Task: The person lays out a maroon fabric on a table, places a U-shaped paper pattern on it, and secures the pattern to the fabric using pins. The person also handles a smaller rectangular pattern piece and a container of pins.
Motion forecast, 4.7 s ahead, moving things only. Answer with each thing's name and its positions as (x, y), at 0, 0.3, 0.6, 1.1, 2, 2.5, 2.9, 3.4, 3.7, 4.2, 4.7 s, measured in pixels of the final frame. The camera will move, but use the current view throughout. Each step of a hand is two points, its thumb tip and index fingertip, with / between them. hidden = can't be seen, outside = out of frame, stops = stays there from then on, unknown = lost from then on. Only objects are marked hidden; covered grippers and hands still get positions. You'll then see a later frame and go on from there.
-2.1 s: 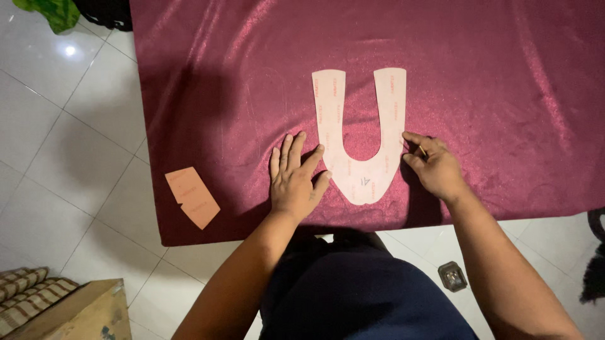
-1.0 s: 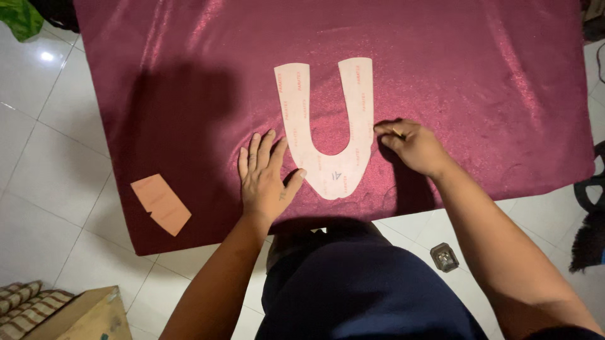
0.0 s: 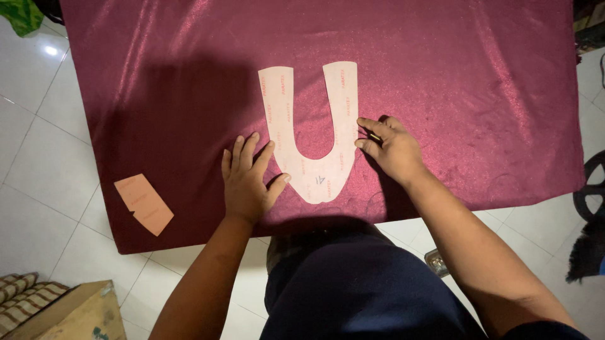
thin gold marking pen: (374, 138) (375, 138) (375, 134) (375, 131) (381, 128) (383, 129) (385, 128) (385, 129) (383, 130) (382, 130) (374, 132)
left hand: (288, 179)/(271, 146) (289, 178)/(271, 145) (282, 172)/(268, 142) (276, 160)/(270, 136) (274, 149)/(266, 104) (280, 149)/(258, 98) (277, 151)/(269, 107) (276, 153)/(268, 109) (275, 154)/(268, 110) (274, 152)/(267, 111) (273, 146)/(262, 110)
right hand: (356, 146)/(361, 121) (356, 146)/(361, 121) (358, 144)/(362, 119) (361, 142)/(363, 114) (363, 144)/(365, 116) (363, 145)/(368, 115) (364, 145)/(369, 115) (369, 141)/(366, 114) (368, 141)/(363, 117) (365, 144)/(361, 118) (356, 146)/(360, 115)

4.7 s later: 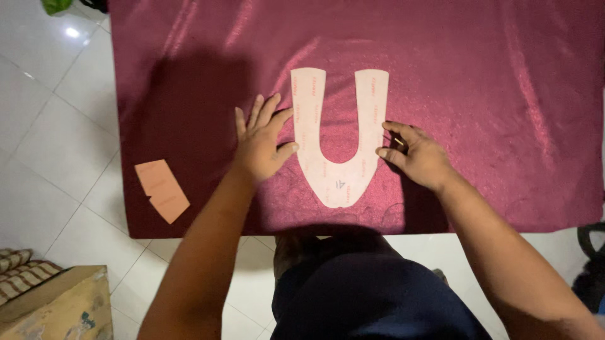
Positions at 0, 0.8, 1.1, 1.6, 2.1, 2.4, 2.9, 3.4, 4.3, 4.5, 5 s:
U-shaped paper pattern: (338, 178) (343, 169) (348, 168) (351, 168) (358, 166) (362, 165) (363, 163) (358, 164) (338, 170) stops
small notched paper pattern piece: (163, 190) (163, 190) (163, 190) (163, 190) (162, 175) (188, 170) (194, 166) stops
maroon fabric: (341, 113) (341, 113) (341, 113) (329, 49) (322, 40) (322, 40) (315, 41) (322, 39) (325, 39) (325, 39) (312, 63)
thin gold marking pen: (399, 143) (379, 130) (384, 128) (385, 133) (383, 130) (384, 129) (385, 127) (381, 130) (223, 171) (190, 143) (212, 130)
left hand: (298, 147)/(291, 110) (243, 184)/(241, 168) (179, 172)/(160, 151) (121, 168)/(125, 162) (215, 207)/(195, 180) (223, 226)/(219, 203) (115, 226)/(135, 208) (117, 198)/(139, 187) (164, 188)/(152, 161) (167, 195)/(158, 163) (130, 154)/(137, 151)
right hand: (379, 155)/(386, 125) (358, 140)/(393, 121) (358, 140)/(395, 125) (360, 141)/(395, 130) (357, 139)/(393, 127) (357, 138)/(394, 125) (360, 138)/(393, 128) (357, 136)/(391, 127) (214, 177)/(217, 153) (183, 142)/(187, 125) (206, 129)/(212, 122)

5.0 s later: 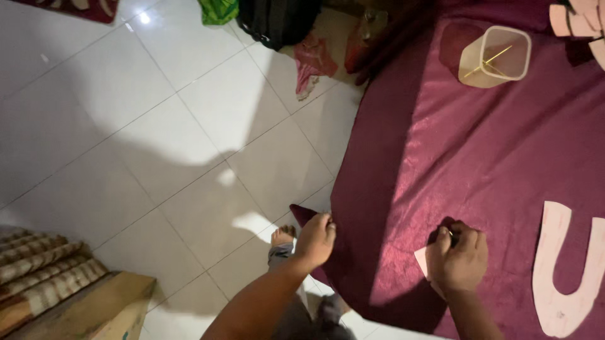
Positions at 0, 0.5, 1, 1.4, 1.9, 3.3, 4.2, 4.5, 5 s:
small notched paper pattern piece: (427, 264) (427, 264) (427, 264) (430, 263) (437, 259) stops
maroon fabric: (492, 175) (479, 189) (474, 174) (483, 185) (495, 192) (514, 210) (504, 199) (501, 197) (493, 200)
thin gold marking pen: (454, 235) (454, 237) (455, 239) (450, 229) (454, 263) (457, 263) stops
left hand: (337, 220)/(333, 214) (336, 174)/(333, 183) (271, 156)/(280, 150) (207, 167)/(211, 148) (195, 180)/(192, 152) (156, 170)/(159, 138) (163, 149)/(164, 142) (168, 145)/(167, 136) (180, 177)/(175, 159)
right hand: (443, 230)/(455, 227) (457, 250)/(463, 252) (445, 238)/(459, 232) (437, 229)/(453, 223) (426, 278)/(464, 254) (430, 277)/(464, 254) stops

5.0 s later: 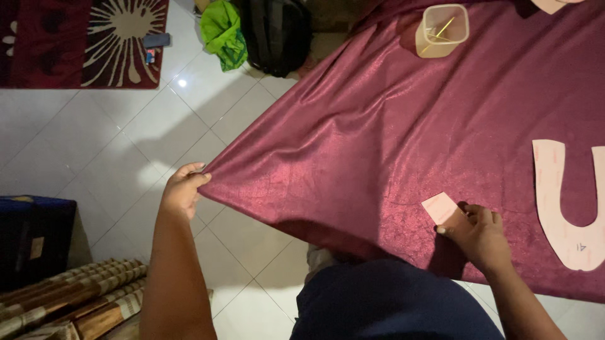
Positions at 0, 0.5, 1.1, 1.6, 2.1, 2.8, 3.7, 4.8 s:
small notched paper pattern piece: (446, 214) (447, 214) (451, 216) (448, 218) (477, 245) (505, 228) (502, 179) (501, 180)
maroon fabric: (458, 140) (458, 140) (479, 142) (597, 160) stops
thin gold marking pen: (467, 213) (468, 213) (472, 224) (466, 230) (497, 264) (531, 243) (515, 200) (482, 267)
left hand: (210, 172)/(206, 161) (185, 161)/(174, 141) (199, 164)/(191, 150) (356, 176)/(352, 176) (386, 203)/(364, 181) (395, 200)/(361, 187) stops
right hand: (441, 231)/(472, 207) (440, 231)/(473, 207) (438, 234)/(477, 217) (446, 240)/(475, 222) (481, 256)/(483, 258) (518, 244)/(512, 235) (510, 209)/(499, 208) (468, 266)/(470, 264)

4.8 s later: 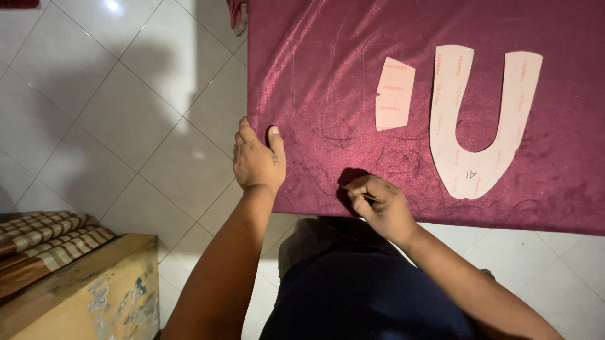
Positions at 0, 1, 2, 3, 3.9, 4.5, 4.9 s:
thin gold marking pen: (367, 196) (369, 202) (366, 199) (416, 95) outside outside outside
right hand: (354, 197)/(355, 194) (353, 200)/(357, 199) (355, 197)/(356, 197) (404, 98)/(404, 93) outside outside outside

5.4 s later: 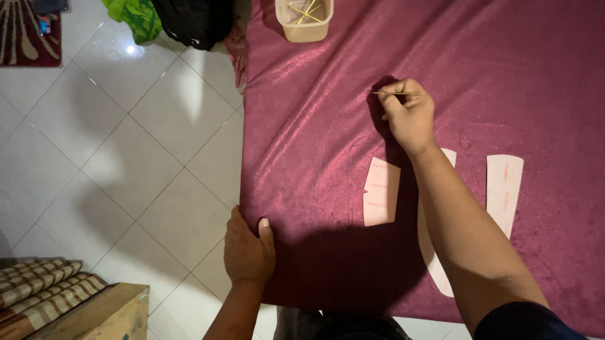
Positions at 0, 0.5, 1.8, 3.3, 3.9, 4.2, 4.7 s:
small notched paper pattern piece: (381, 192) (381, 192) (355, 254) outside outside outside outside
thin gold marking pen: (398, 93) (406, 90) (401, 280) outside outside outside outside
left hand: (266, 221)/(235, 205) (267, 220)/(236, 205) (348, 276)/(364, 256) outside outside outside outside
right hand: (385, 95)/(387, 97) (394, 91)/(395, 94) (375, 283)/(377, 276) outside outside outside outside

